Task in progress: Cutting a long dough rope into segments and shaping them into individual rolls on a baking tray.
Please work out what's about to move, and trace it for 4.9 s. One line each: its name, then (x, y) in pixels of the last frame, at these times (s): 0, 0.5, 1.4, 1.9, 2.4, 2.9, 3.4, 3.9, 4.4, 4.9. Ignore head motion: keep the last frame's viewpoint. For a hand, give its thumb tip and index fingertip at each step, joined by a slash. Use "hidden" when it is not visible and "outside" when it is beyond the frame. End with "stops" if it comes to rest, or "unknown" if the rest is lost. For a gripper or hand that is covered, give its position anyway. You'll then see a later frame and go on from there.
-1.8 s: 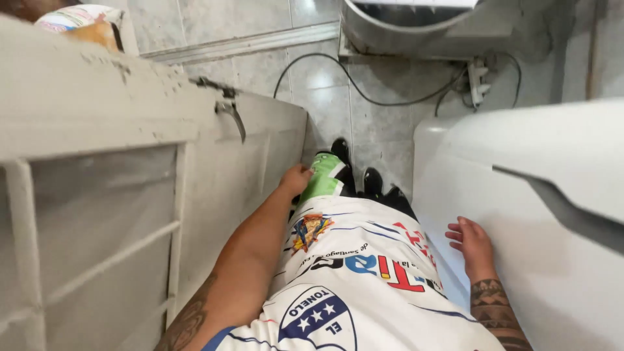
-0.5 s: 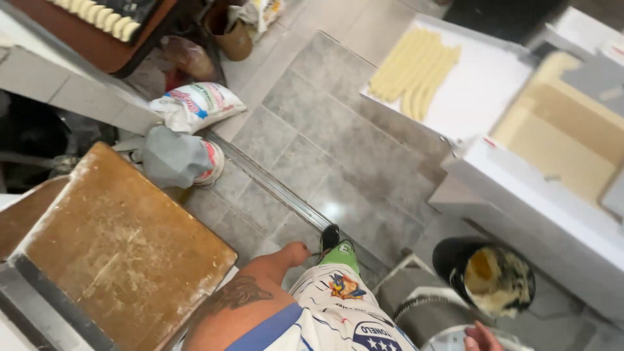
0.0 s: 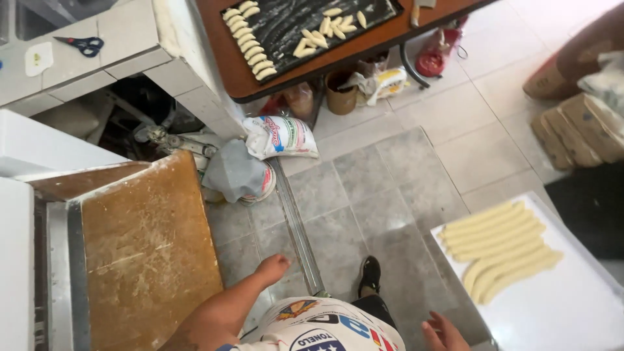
small dough roll: hidden (297, 24) (280, 11) (252, 2) (251, 6) (250, 6) (253, 10) (257, 13) stops
small dough roll: hidden (315, 20) hidden hidden hidden hidden hidden (300, 26) (268, 3) (261, 13)
left hand: (289, 261)/(287, 264) (299, 206)/(298, 212) (277, 27)/(274, 29) (255, 17)/(255, 16) (246, 10)/(246, 12) (243, 11)/(241, 6) (249, 13)/(244, 9) (264, 11)/(264, 12) (265, 8)/(270, 13) (259, 14)/(259, 19)
right hand: (424, 322)/(430, 313) (417, 111)/(408, 107) (297, 31)/(294, 28) (264, 9)/(261, 8) (264, 14)/(261, 8) (265, 14)/(260, 5) (266, 17)/(259, 3) (307, 38)/(307, 32) (278, 14)/(274, 9) (271, 19)/(265, 16)

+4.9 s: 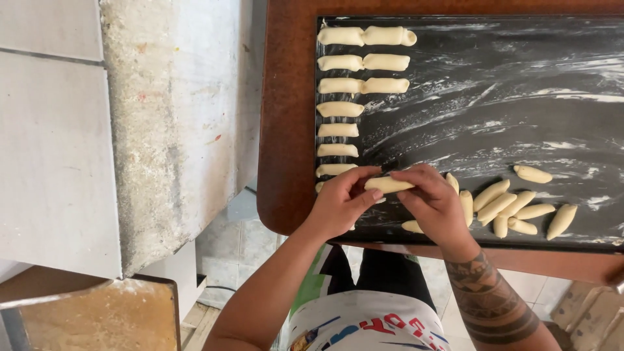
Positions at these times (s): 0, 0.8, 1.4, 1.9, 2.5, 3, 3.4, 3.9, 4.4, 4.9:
small dough roll: (389, 184) (386, 107) stops
small dough roll: hidden hidden (451, 191) (413, 182) (388, 138) (384, 131) (389, 139) stops
small dough roll: (412, 226) (412, 226) (412, 226) (412, 226) (412, 226) (412, 226) (419, 228) (407, 218) (387, 177) (387, 155)
left hand: (380, 192)/(378, 170) (371, 108)/(365, 115) (396, 168)/(397, 157) (405, 190)/(403, 177) (372, 141)/(371, 129) (362, 141)/(365, 131) (361, 185)/(367, 174) (397, 221)/(403, 225) (372, 179)/(375, 160) (379, 162)/(366, 154)
right hand: (398, 194)/(392, 175) (403, 112)/(408, 102) (444, 200)/(455, 189) (416, 197)/(411, 174) (397, 144)/(400, 131) (398, 145)/(401, 129) (414, 234)/(419, 218) (413, 223)/(409, 203) (400, 178)/(401, 167) (401, 159)/(404, 147)

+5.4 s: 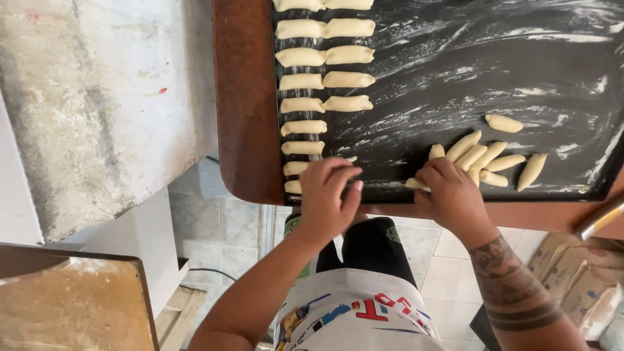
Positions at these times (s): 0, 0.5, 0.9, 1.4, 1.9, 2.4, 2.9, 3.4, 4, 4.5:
small dough roll: (417, 183) (360, 177) (329, 117) (341, 114) stops
small dough roll: (437, 153) (437, 153) (437, 153) (437, 153) (426, 170) (372, 180) (348, 152) (346, 146) stops
small dough roll: (470, 158) (470, 158) (470, 158) (470, 158) (470, 158) (470, 158) (470, 158) (470, 158) (417, 169) (379, 187)
left hand: (361, 181)/(362, 172) (362, 178)/(363, 164) (335, 128)/(331, 122) (338, 129)/(330, 127) (356, 178)/(358, 167) (361, 187)/(358, 175) (332, 155)/(332, 146) (333, 157)/(327, 145) (378, 193)/(376, 181) (366, 193)/(367, 179)
right hand: (419, 189)/(421, 177) (377, 189)/(381, 164) (360, 129)/(367, 119) (367, 144)/(370, 124) (420, 177)/(432, 165) (388, 189)/(384, 168) (363, 156)/(366, 144) (361, 161)/(368, 139) (425, 177)/(425, 168) (391, 198)/(386, 177)

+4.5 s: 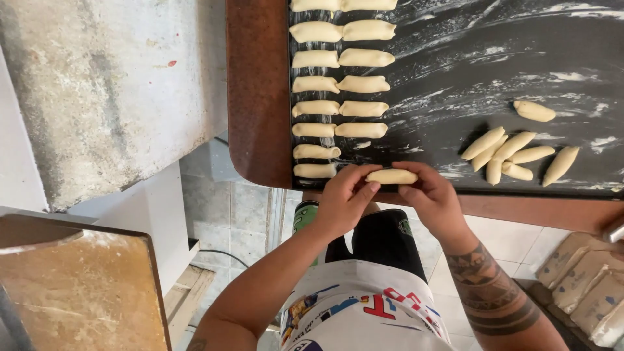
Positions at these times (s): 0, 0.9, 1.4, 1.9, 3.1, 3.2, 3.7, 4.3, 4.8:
small dough roll: (391, 176) (363, 156) (360, 150) stops
small dough roll: (483, 142) (483, 142) (483, 142) (471, 155) (359, 173) (356, 172) (356, 174) (360, 173) (363, 170)
left hand: (377, 181)/(379, 167) (345, 158)/(348, 149) (353, 159)/(346, 149) (369, 188)/(369, 170) (339, 173)/(337, 175) (338, 171)/(337, 175) (350, 202)/(341, 171) (358, 196)/(353, 164) (372, 198)/(371, 166)
right hand: (403, 189)/(399, 166) (376, 160)/(376, 149) (376, 163)/(378, 147) (465, 158)/(474, 150) (373, 178)/(377, 170) (373, 177)/(377, 170) (356, 201)/(374, 174) (354, 191)/(375, 156) (479, 147)/(510, 142)

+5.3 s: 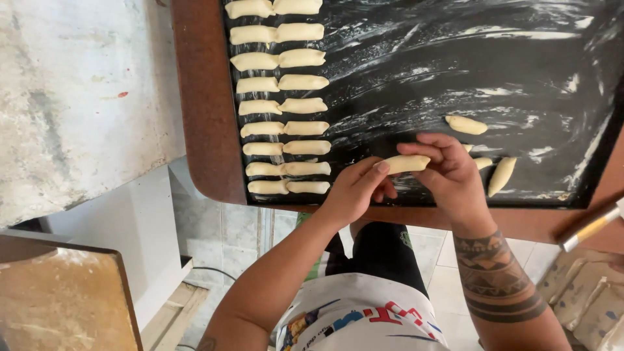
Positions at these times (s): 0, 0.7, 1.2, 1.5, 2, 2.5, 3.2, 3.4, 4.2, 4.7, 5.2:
small dough roll: (402, 164) (358, 31) outside outside stops
small dough roll: (466, 125) hidden hidden hidden (463, 123) (418, 87) outside stops
small dough roll: (452, 157) (452, 157) (452, 157) (452, 157) (452, 157) (452, 157) (452, 157) (452, 157) (452, 153) (445, 120) (453, 108)
left hand: (387, 163)/(399, 173) (339, 34)/(346, 18) outside outside (296, 97)/(295, 94) (406, 84)/(408, 85) outside outside (420, 139)/(423, 127) (439, 119)/(436, 115) (447, 110)/(443, 93)
right hand: (412, 174)/(423, 140) (375, 33)/(374, 14) outside (351, 1)/outside (455, 131)/(463, 105) (430, 78)/(433, 75) outside outside (447, 155)/(464, 147) (464, 130)/(460, 100) (468, 115)/(463, 91)

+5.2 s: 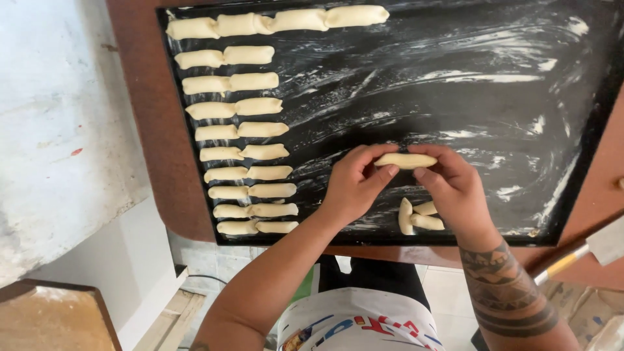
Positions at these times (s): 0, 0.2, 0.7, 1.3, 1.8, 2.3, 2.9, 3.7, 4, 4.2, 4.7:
small dough roll: (405, 160) (389, 164) (337, 142) (302, 49) stops
small dough roll: (406, 216) (406, 216) (406, 216) (406, 216) (406, 216) (401, 215) (336, 173) (298, 78) stops
small dough roll: (426, 208) (426, 208) (426, 208) (426, 208) (426, 208) (426, 208) (426, 208) (426, 208) (426, 208) (427, 207) (357, 200)
left hand: (395, 167)/(393, 147) (381, 169)/(380, 150) (304, 141)/(318, 140) (267, 52)/(268, 57) (261, 51)/(267, 53) (317, 178)/(324, 167) (309, 177)/(322, 169) (270, 81)/(268, 83) (290, 141)/(293, 126) (326, 202)/(332, 189) (346, 205)/(351, 216)
right hand: (417, 171)/(413, 146) (413, 162)/(400, 152) (358, 122)/(340, 126) (316, 54)/(315, 40) (348, 63)/(348, 50) (390, 217)/(404, 210) (348, 177)/(344, 157) (329, 89)/(325, 69) (426, 160)/(429, 164) (448, 215)/(446, 197) (371, 198)/(367, 178)

